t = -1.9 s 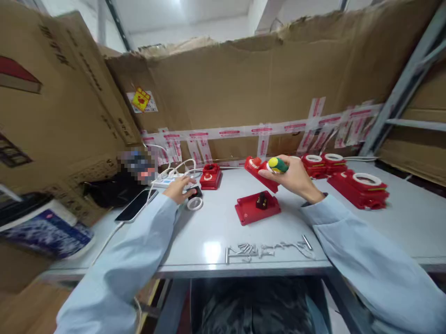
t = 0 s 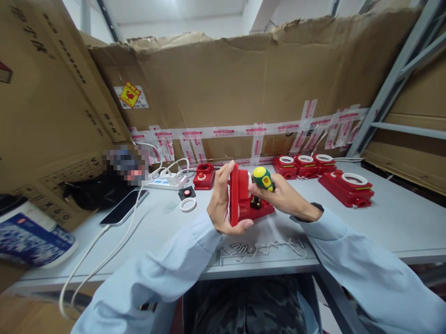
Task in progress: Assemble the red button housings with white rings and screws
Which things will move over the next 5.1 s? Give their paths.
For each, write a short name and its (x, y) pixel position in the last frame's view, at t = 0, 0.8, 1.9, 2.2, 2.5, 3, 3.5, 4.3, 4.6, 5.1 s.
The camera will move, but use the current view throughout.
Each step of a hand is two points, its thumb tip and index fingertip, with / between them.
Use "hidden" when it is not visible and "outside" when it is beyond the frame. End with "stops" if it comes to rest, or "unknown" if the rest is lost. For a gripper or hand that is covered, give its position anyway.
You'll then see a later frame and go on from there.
green and yellow screwdriver: (263, 179) (278, 165) (260, 202) (260, 200) (264, 196) (274, 184) (263, 207) (266, 203) (258, 206) (260, 201)
red housing cover with yellow label: (239, 196) (239, 180) (246, 186) (242, 186) (245, 183) (251, 183) (244, 189) stops
white ring: (249, 188) (243, 167) (236, 182) (232, 183) (234, 182) (238, 184) (234, 181) (235, 183) (231, 186) (232, 187)
left hand: (254, 218)/(233, 163) (226, 168)/(235, 160) (237, 181)/(239, 175) (231, 177)/(238, 181) (233, 179)/(239, 175) (239, 193)/(240, 174) (230, 178)/(239, 176) (235, 185)/(239, 172) (228, 179)/(232, 168) (232, 181)/(238, 174)
right hand: (246, 191)/(258, 192) (260, 166)/(254, 162) (242, 200)/(249, 170) (242, 203)/(244, 164) (244, 206)/(247, 167) (250, 206)/(250, 169) (249, 194)/(247, 169) (248, 201)/(247, 171) (245, 200)/(243, 174) (244, 206)/(245, 171)

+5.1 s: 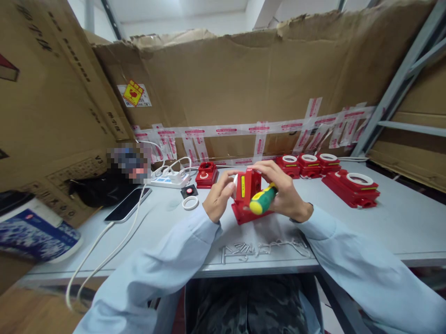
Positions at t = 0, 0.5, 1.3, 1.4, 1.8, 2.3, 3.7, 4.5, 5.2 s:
green and yellow screwdriver: (263, 200) (270, 191) (268, 197) (266, 198) (258, 190) (259, 192) (276, 178) (281, 162) (276, 165)
red housing cover with yellow label: (247, 186) (252, 180) (250, 183) (248, 183) (248, 177) (248, 178) (256, 174) (255, 198) (223, 170)
red base plate with black switch: (247, 214) (247, 214) (247, 214) (247, 214) (247, 214) (247, 214) (247, 214) (258, 210) (227, 179)
white ring: (235, 186) (240, 183) (231, 184) (226, 189) (209, 208) (192, 196) (182, 212) stops
left hand: (235, 180)/(240, 173) (244, 199)/(242, 171) (227, 173)/(232, 184) unknown
right hand: (247, 206)/(248, 169) (250, 202)/(255, 164) (249, 207)/(252, 167) (246, 207)/(249, 169) (243, 195)/(250, 164) (244, 196)/(250, 164) (254, 184)/(259, 155) (264, 166)/(273, 171) (261, 168)/(271, 173)

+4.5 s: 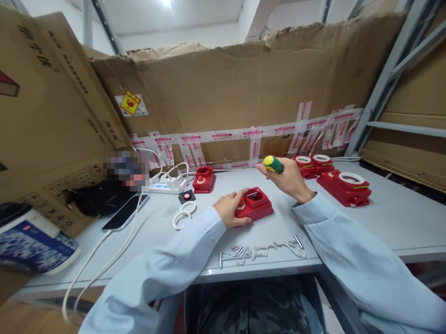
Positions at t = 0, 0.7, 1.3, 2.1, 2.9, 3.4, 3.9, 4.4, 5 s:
green and yellow screwdriver: (274, 164) (269, 167) (267, 168) (341, 173) (253, 195) (265, 197) (259, 200) (260, 200) (261, 191)
red housing cover with yellow label: (252, 200) (220, 174) stops
red base plate with black switch: (254, 212) (223, 182) (223, 185) (218, 185) stops
red button housing with white ring: (345, 187) (345, 187) (345, 187) (344, 189) (250, 205) (240, 208) (239, 207) (239, 207) (229, 196)
left hand: (251, 221)/(249, 189) (230, 181)/(216, 170) (221, 188)/(223, 171) (210, 196)/(209, 181) (234, 217)/(234, 186) (236, 225)/(240, 194) (236, 223)/(239, 194) (235, 224)/(239, 194) (228, 212)/(229, 183)
right hand: (257, 169)/(267, 174) (255, 171)/(265, 175) (255, 173)/(265, 177) (329, 175)/(349, 178) (246, 204)/(247, 188) (263, 208)/(273, 209) (260, 215)/(267, 213) (261, 216)/(266, 214) (258, 200)/(258, 202)

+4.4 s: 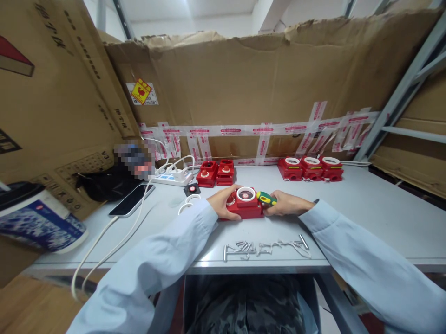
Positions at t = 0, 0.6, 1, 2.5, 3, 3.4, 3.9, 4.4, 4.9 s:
green and yellow screwdriver: (266, 199) (267, 189) (253, 198) (302, 160) (277, 174) (275, 175) (269, 171) (270, 173) (264, 174)
red button housing with white ring: (245, 203) (236, 192) (220, 177) (245, 204) stops
left hand: (240, 220)/(245, 191) (234, 207)/(236, 180) (219, 191)/(218, 166) (242, 221)/(245, 192) (249, 217)/(252, 189) stops
right hand: (266, 214)/(272, 213) (265, 199)/(264, 200) (255, 205)/(254, 203) (284, 159)/(288, 170) (264, 171)/(269, 178) (260, 173)/(273, 184) (252, 170)/(263, 157) (261, 168)/(264, 168) (256, 177)/(256, 171)

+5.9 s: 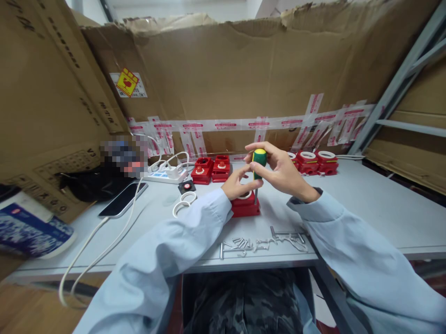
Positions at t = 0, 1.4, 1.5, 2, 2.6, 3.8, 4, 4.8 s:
green and yellow screwdriver: (259, 164) (260, 164) (259, 165) (254, 165) (259, 163) (254, 165) (262, 161) (288, 141)
left hand: (262, 182)/(263, 172) (261, 182)/(259, 180) (261, 185)/(257, 179) (263, 188)/(259, 174) (262, 185)/(262, 180) (265, 189)/(260, 177) (260, 191)/(261, 178) (253, 223)/(242, 215)
right hand: (253, 164)/(248, 148) (250, 173)/(247, 161) (249, 174)/(247, 162) (249, 174)/(249, 157) (256, 172)/(251, 153) (251, 175)/(253, 165) (254, 170)/(259, 164) (272, 149)/(278, 142)

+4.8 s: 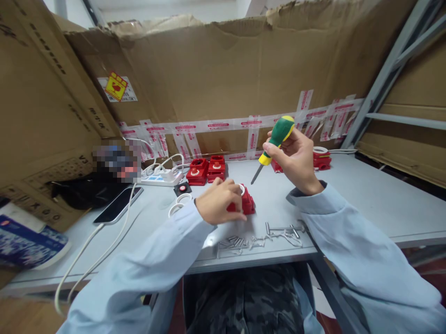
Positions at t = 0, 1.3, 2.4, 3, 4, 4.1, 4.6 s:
green and yellow screwdriver: (277, 138) (254, 155) (253, 155) (259, 154) (250, 159) (250, 158) (245, 158)
left hand: (248, 221)/(238, 214) (247, 176)/(248, 165) (250, 176)/(251, 173) (249, 177)/(250, 171) (252, 177)/(250, 175) (252, 177)/(249, 175) (250, 175)/(244, 173)
right hand: (262, 146)/(268, 140) (245, 162)/(253, 154) (242, 162)/(251, 145) (247, 158)/(258, 145) (240, 166)/(241, 148) (239, 164)/(245, 148) (239, 164)/(242, 144)

